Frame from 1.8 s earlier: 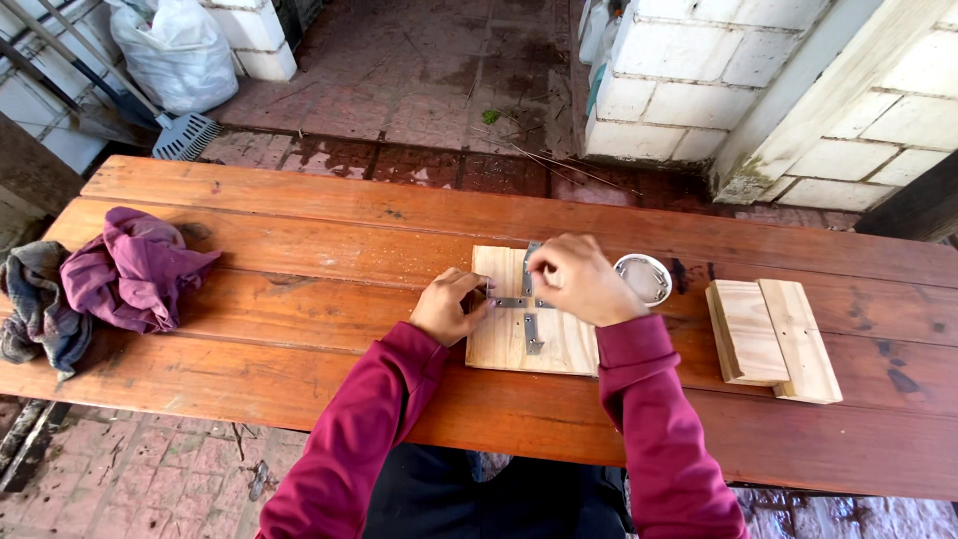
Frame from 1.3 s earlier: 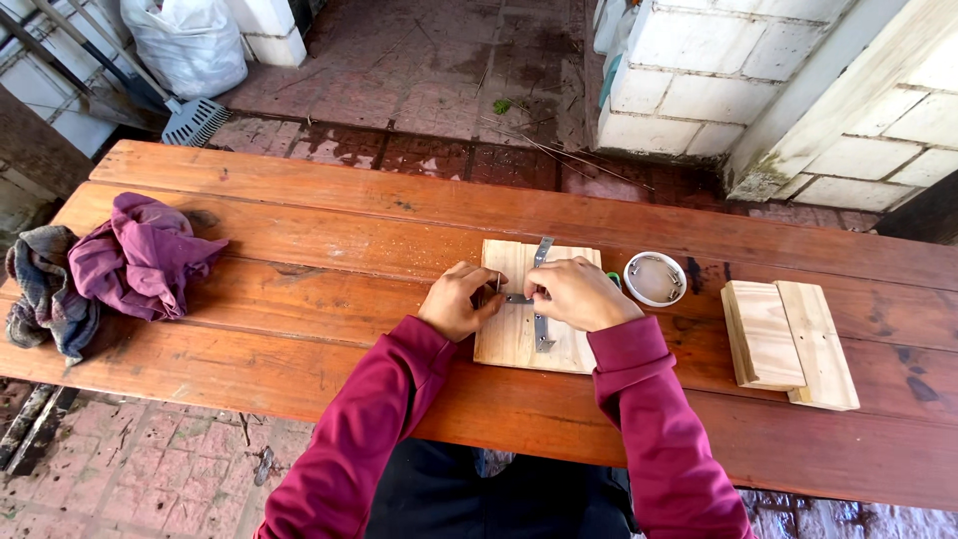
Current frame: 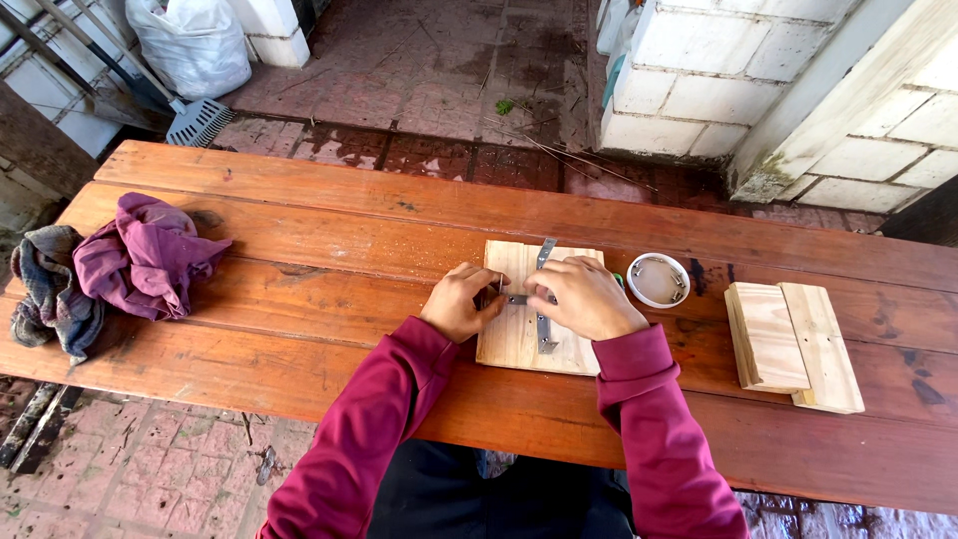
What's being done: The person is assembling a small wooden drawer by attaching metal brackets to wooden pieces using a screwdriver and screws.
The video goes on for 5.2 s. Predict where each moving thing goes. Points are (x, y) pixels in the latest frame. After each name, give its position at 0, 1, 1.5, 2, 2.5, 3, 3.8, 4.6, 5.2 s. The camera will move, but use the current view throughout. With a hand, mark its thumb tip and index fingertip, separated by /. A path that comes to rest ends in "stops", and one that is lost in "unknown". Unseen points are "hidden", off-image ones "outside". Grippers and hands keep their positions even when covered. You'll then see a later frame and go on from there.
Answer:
screwdriver with green and black handle: (618, 279) (618, 279) (618, 279) (618, 279) (618, 279) (618, 279) (618, 279) (618, 279) (615, 346)
right hand: (531, 301)/(539, 295) (529, 298)/(546, 295) (531, 297)/(541, 296) (527, 298)/(537, 293) (531, 299)/(537, 293) (532, 304)/(536, 297) (534, 296)/(541, 293) (618, 271)/(621, 270) (604, 315)/(631, 299)

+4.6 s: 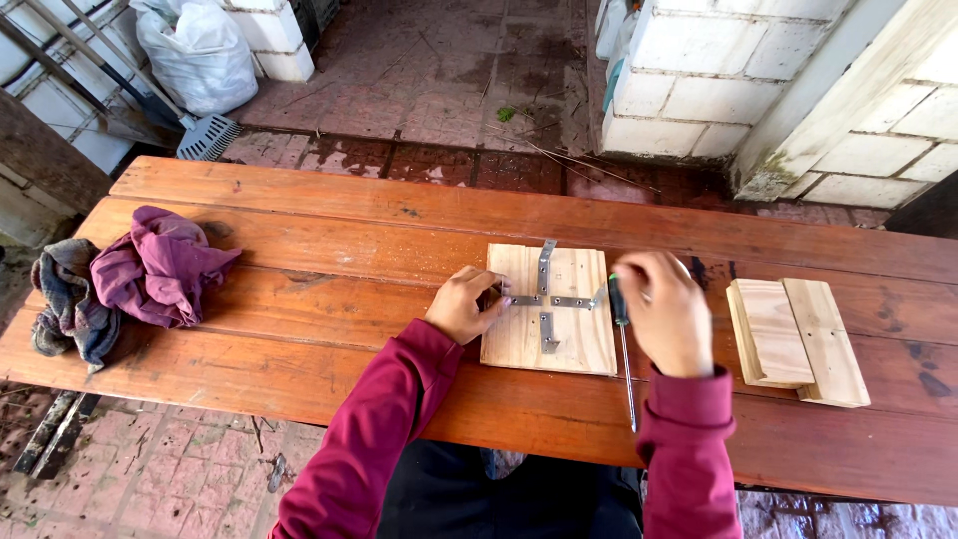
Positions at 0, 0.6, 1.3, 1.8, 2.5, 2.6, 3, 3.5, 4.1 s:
screwdriver with green and black handle: (623, 331) (622, 333) (594, 217) (558, 238) (545, 239) (543, 242) (528, 243) (529, 251) (545, 239)
left hand: (507, 301)/(507, 285) (508, 303)/(512, 273) (505, 265)/(519, 257) (547, 292)/(560, 285) (546, 287)/(543, 283) (547, 288)/(544, 285) (536, 292)/(537, 287) (535, 291)/(534, 287) (543, 290)/(538, 289)
right hand: (618, 270)/(621, 269) (607, 314)/(633, 298) (593, 215)/(590, 174) (553, 238)/(547, 196) (545, 236)/(522, 231) (539, 249)/(530, 241) (521, 257)/(529, 235) (523, 264)/(531, 251) (540, 242)/(526, 223)

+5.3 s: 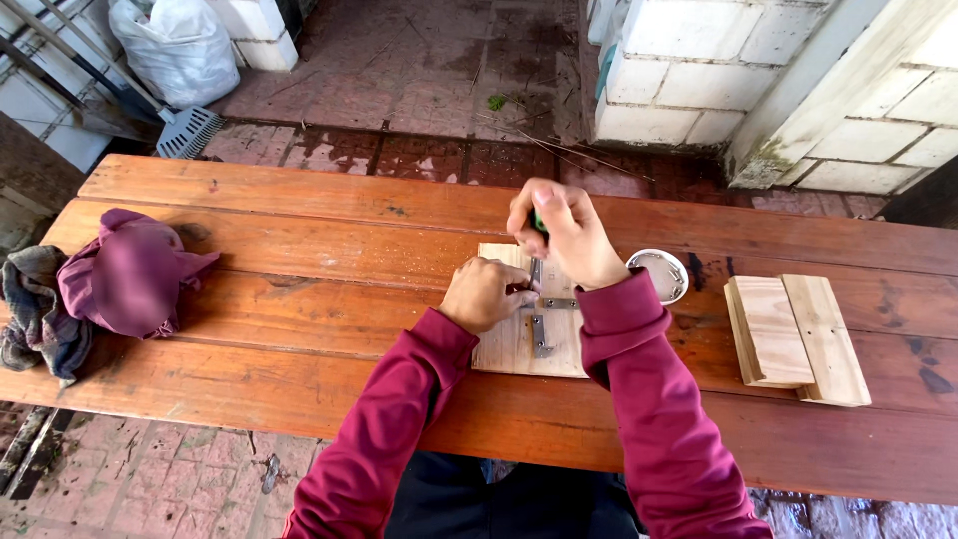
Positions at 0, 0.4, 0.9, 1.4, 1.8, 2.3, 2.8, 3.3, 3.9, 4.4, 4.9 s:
screwdriver with green and black handle: (537, 244) (538, 247) (538, 251) (539, 256) (542, 259) (570, 257) (553, 263) (537, 278) (581, 255) (563, 256) (549, 266)
left hand: (532, 298)/(529, 291) (528, 299)/(524, 294) (529, 298)/(512, 288) (535, 301)/(533, 290) (531, 307)/(526, 291) (547, 292)/(540, 284) (536, 304)/(531, 291) (532, 308)/(526, 292) (544, 294)/(541, 284) stops
right hand: (537, 185)/(513, 226) (544, 188)/(522, 228) (487, 201)/(488, 251) (564, 203)/(523, 232) (539, 215)/(523, 254) (589, 204)/(567, 242) (561, 220)/(525, 246) (532, 204)/(512, 242) (617, 199)/(574, 243) (578, 202)/(546, 239) (567, 194)/(549, 244)

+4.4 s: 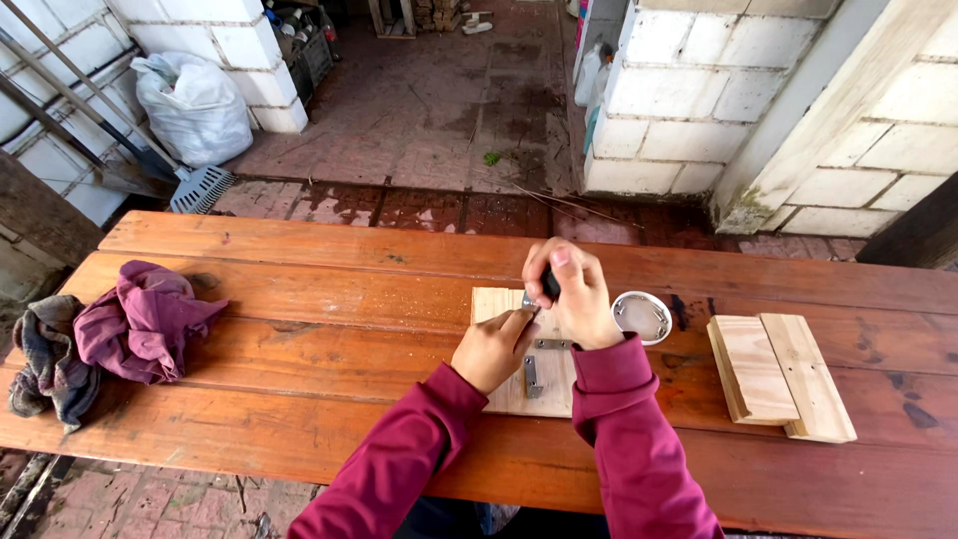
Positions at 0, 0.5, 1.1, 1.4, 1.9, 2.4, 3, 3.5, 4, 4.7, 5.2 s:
screwdriver with green and black handle: (546, 292) (531, 294) (536, 304) (569, 278) (554, 301) (543, 309) (588, 324) (624, 303) (612, 352) (586, 342) (586, 342)
left hand: (537, 324)/(534, 315) (533, 327)/(530, 319) (527, 333)/(516, 332) (517, 336)/(512, 332) (527, 329)/(522, 329) (524, 328)/(521, 328) (511, 317)/(516, 311) (493, 346)/(490, 332) (499, 349)/(496, 331) (494, 348)/(494, 330) (496, 347)/(497, 323)
right hand: (557, 244)/(531, 278) (548, 237)/(534, 282) (521, 243)/(517, 284) (537, 239)/(521, 273) (533, 231)/(528, 270) (541, 223)/(521, 254) (652, 238)/(624, 263) (673, 287)/(656, 280) (619, 357)/(624, 336) (588, 344)/(595, 317) (576, 340)/(587, 311)

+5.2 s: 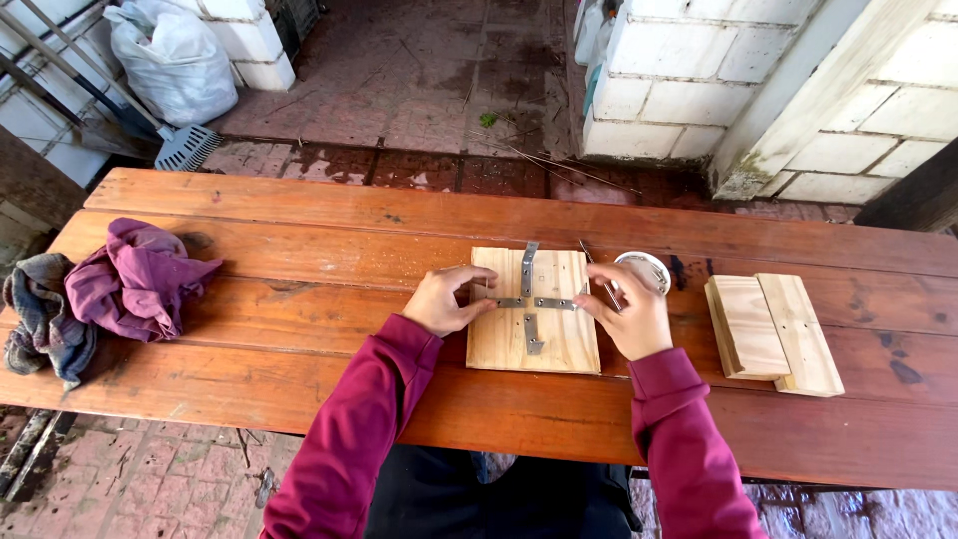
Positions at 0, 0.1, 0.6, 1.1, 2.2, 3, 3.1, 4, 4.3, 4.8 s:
left hand: (496, 304)/(497, 280) (496, 302)/(497, 278) (496, 306)/(496, 285) (491, 306)/(491, 293) (495, 300)/(493, 287) (495, 299)/(493, 286) (495, 298)/(493, 286) (496, 294)/(498, 261) (494, 290)/(498, 270) (493, 350)/(487, 323)
right hand: (577, 297)/(588, 267) (569, 320)/(574, 305) (570, 298)/(561, 301) (533, 244)/(525, 238) (580, 300)/(580, 286) (583, 298)/(584, 283) (583, 298)/(584, 283) (578, 296)/(585, 271) (584, 292)/(586, 278) (580, 345)/(575, 335)

